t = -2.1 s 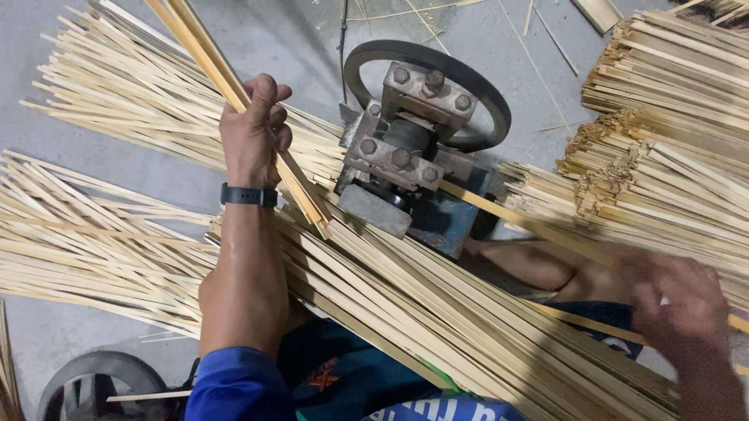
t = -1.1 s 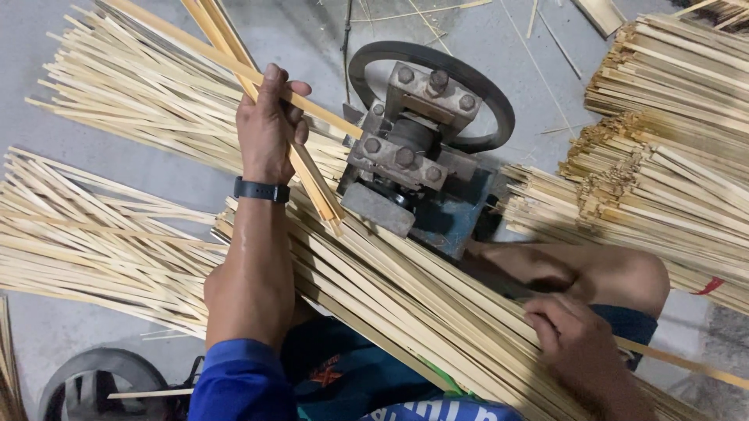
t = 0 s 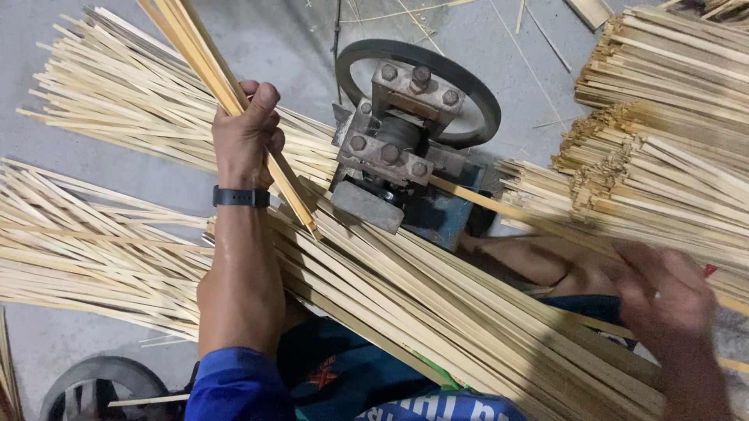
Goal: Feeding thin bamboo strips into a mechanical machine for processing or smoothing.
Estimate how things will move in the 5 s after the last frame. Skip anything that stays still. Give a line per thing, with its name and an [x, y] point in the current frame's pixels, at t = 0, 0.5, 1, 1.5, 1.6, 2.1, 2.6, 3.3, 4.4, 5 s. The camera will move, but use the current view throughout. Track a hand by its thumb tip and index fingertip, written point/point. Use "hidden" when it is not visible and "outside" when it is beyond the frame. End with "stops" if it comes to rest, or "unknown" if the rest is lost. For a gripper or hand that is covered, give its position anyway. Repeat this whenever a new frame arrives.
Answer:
bunch of orange-tan bamboo strips: [234, 99] [241, 104] [232, 101] [151, 103] [168, 102] [220, 95] [164, 91] [220, 97] [180, 99] [231, 101]
thin bamboo strip: [562, 232] [337, 138] [219, 78] hidden hidden hidden hidden hidden hidden hidden
thin bamboo strip: hidden hidden [617, 237] [521, 219] [482, 203] [304, 122] hidden hidden hidden hidden
thin bamboo strip: hidden hidden hidden hidden hidden [529, 287] [554, 232] [331, 135] hidden hidden
thin bamboo strip: hidden hidden hidden hidden hidden hidden hidden hidden [563, 231] [327, 137]
left hand: [264, 82]/[254, 88] [257, 77]/[267, 89] [242, 69]/[253, 90] [151, 79]/[187, 104] [175, 80]/[203, 104] [237, 70]/[243, 87] [173, 67]/[201, 83] [237, 68]/[244, 79] [198, 74]/[213, 98] [254, 78]/[259, 88]
right hand: [620, 270]/[625, 254] [516, 301]/[517, 297] [699, 290]/[693, 291] [543, 250]/[544, 224] [526, 270]/[524, 257] [549, 297]/[552, 288] [666, 282]/[666, 282] [497, 301]/[498, 294] [660, 281]/[659, 282] [502, 299]/[500, 294]

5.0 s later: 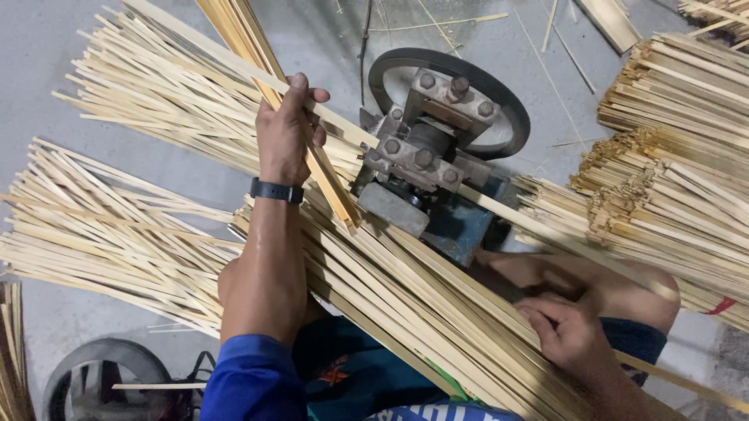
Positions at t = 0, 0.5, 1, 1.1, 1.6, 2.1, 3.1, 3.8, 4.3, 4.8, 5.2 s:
bunch of orange-tan bamboo strips: [275, 96] [267, 92] [239, 90] [243, 89] [273, 91] [277, 91] [257, 88] [250, 87] [243, 91] [275, 90] [262, 88]
thin bamboo strip: [363, 138] [245, 68] hidden hidden hidden hidden hidden hidden hidden hidden hidden
thin bamboo strip: hidden [554, 298] [576, 260] [580, 253] [371, 137] [255, 60] hidden hidden hidden hidden hidden
thin bamboo strip: hidden hidden hidden hidden hidden [559, 297] [374, 141] [213, 57] hidden hidden hidden
thin bamboo strip: hidden hidden hidden hidden hidden hidden hidden hidden [566, 242] [362, 135] [229, 56]
thin bamboo strip: hidden hidden hidden hidden hidden hidden hidden hidden hidden [551, 309] [591, 242]
left hand: [299, 75]/[302, 85] [288, 70]/[291, 82] [255, 65]/[265, 85] [263, 67]/[267, 87] [299, 69]/[299, 77] [300, 69]/[302, 82] [287, 69]/[282, 74] [264, 69]/[271, 80] [274, 79]/[274, 91] [306, 77]/[299, 78] [286, 73]/[288, 81]
right hand: [522, 314]/[519, 308] [585, 329]/[597, 317] unknown

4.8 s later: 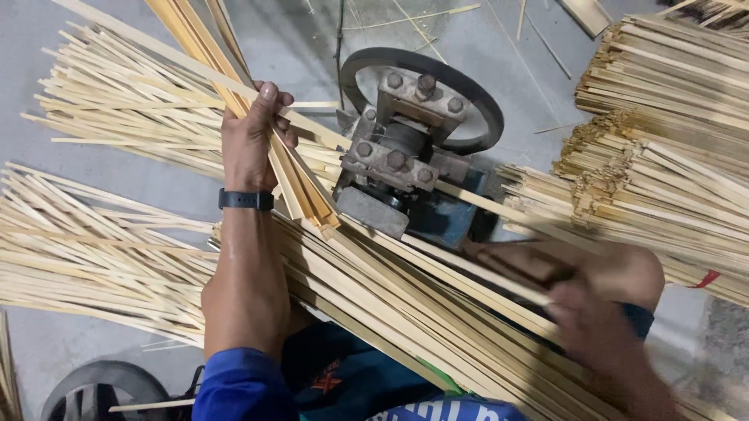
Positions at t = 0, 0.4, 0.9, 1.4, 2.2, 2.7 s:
bunch of orange-tan bamboo strips: [240, 99] [227, 98] [152, 81] [207, 97] [220, 92] [165, 79]
thin bamboo strip: [334, 138] [190, 69] hidden hidden hidden hidden
thin bamboo strip: [538, 298] [576, 228] [561, 245] [332, 136] [186, 65] hidden
thin bamboo strip: hidden hidden hidden hidden [523, 305] [549, 264]
left hand: [270, 84]/[264, 86] [250, 81]/[255, 90] [162, 69]/[188, 83] [240, 81]/[238, 82] [242, 72]/[244, 84] [189, 57]/[204, 69]
right hand: [552, 307]/[553, 301] [681, 299]/[681, 300] [608, 286]/[622, 265] [514, 315]/[516, 309] [528, 321]/[530, 309] [670, 331]/[673, 311]

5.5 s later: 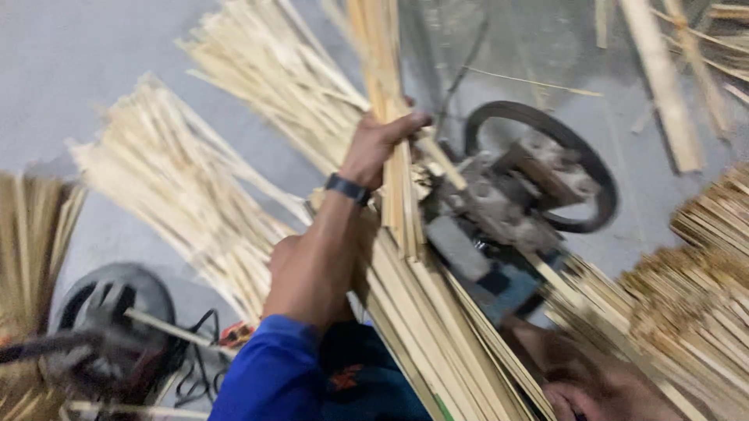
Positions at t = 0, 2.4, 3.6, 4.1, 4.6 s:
bunch of orange-tan bamboo strips: [386, 105] [351, 72] [348, 75] [149, 155] [204, 212]
thin bamboo strip: hidden [617, 347] [344, 65] hidden hidden
left hand: [418, 116]/[412, 103] [383, 68]/[390, 84] [372, 84]/[377, 88] [213, 176]/[217, 186] [247, 245]/[220, 263]
right hand: [551, 415]/[552, 410] outside unknown

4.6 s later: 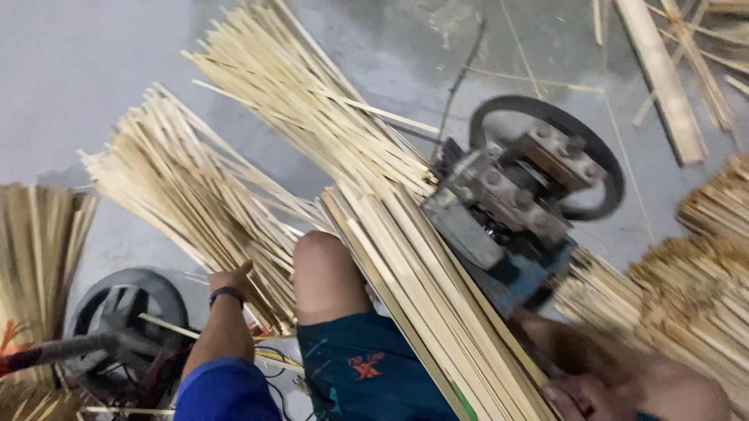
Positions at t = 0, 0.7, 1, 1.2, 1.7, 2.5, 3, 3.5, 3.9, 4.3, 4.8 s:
small bunch of pale bamboo strips: hidden hidden hidden hidden hidden [365, 75] [407, 93] [395, 88] [353, 75] [405, 98] [408, 97]
thin bamboo strip: hidden [609, 379] [632, 325] [627, 327] [454, 159] hidden hidden hidden hidden hidden hidden
thin bamboo strip: hidden hidden hidden hidden [589, 379] [624, 328] [459, 163] [374, 61] hidden hidden hidden
thin bamboo strip: hidden hidden hidden hidden hidden hidden [549, 370] [597, 345] [629, 328] [463, 162] [379, 70]
left hand: [249, 259]/[224, 278] [413, 88]/[400, 73] [419, 103]/[415, 102] [430, 106]/[427, 105] [426, 101]/[433, 99] [371, 78]/[389, 70] [412, 90]/[428, 106] [396, 80]/[415, 90] [349, 67]/[376, 80] [415, 80]/[422, 97] [418, 82]/[426, 95]
right hand: [556, 386]/[558, 385] [633, 406]/[632, 400] outside outside/[723, 409] [589, 387]/[589, 379] outside [558, 385]/[555, 374] unknown

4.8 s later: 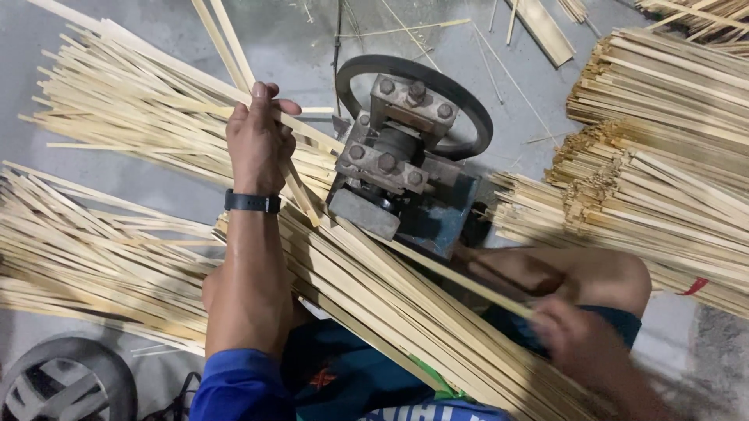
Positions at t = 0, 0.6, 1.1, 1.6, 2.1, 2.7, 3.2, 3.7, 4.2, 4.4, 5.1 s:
small bunch of pale bamboo strips: [255, 99] [215, 98] [244, 99] [256, 102] [224, 98] [235, 106] [253, 102] [236, 102] [201, 103] [221, 103] [250, 105]
large bamboo strip bundle with green tie: [433, 333] [433, 333] [433, 333] [433, 333] [433, 333] [433, 333] [437, 322] [455, 316] stops
thin bamboo strip: [527, 313] [576, 244] [534, 228] [336, 143] [174, 75] hidden hidden hidden hidden hidden hidden
thin bamboo strip: hidden hidden hidden [549, 293] [563, 244] [343, 147] [221, 82] [198, 78] hidden hidden hidden
thin bamboo strip: hidden hidden hidden hidden hidden hidden hidden hidden [550, 237] [551, 237] [332, 141]
left hand: [257, 82]/[275, 92] [211, 82]/[242, 94] [263, 80]/[270, 97] [265, 85]/[284, 95] [219, 87]/[250, 91] [235, 78]/[257, 102] [252, 78]/[271, 91] [232, 80]/[256, 90] [209, 86]/[239, 102] [252, 90]/[257, 109] [259, 86]/[279, 100]
right hand: [539, 323]/[539, 313] [717, 304]/[705, 312] [554, 278]/[561, 271] [590, 312]/[594, 319] [684, 291]/[685, 306] [482, 337]/[481, 319] [489, 361]/[510, 320] [541, 294]/[547, 290] [670, 277]/[668, 286] [609, 281]/[615, 252] [544, 291]/[549, 281]

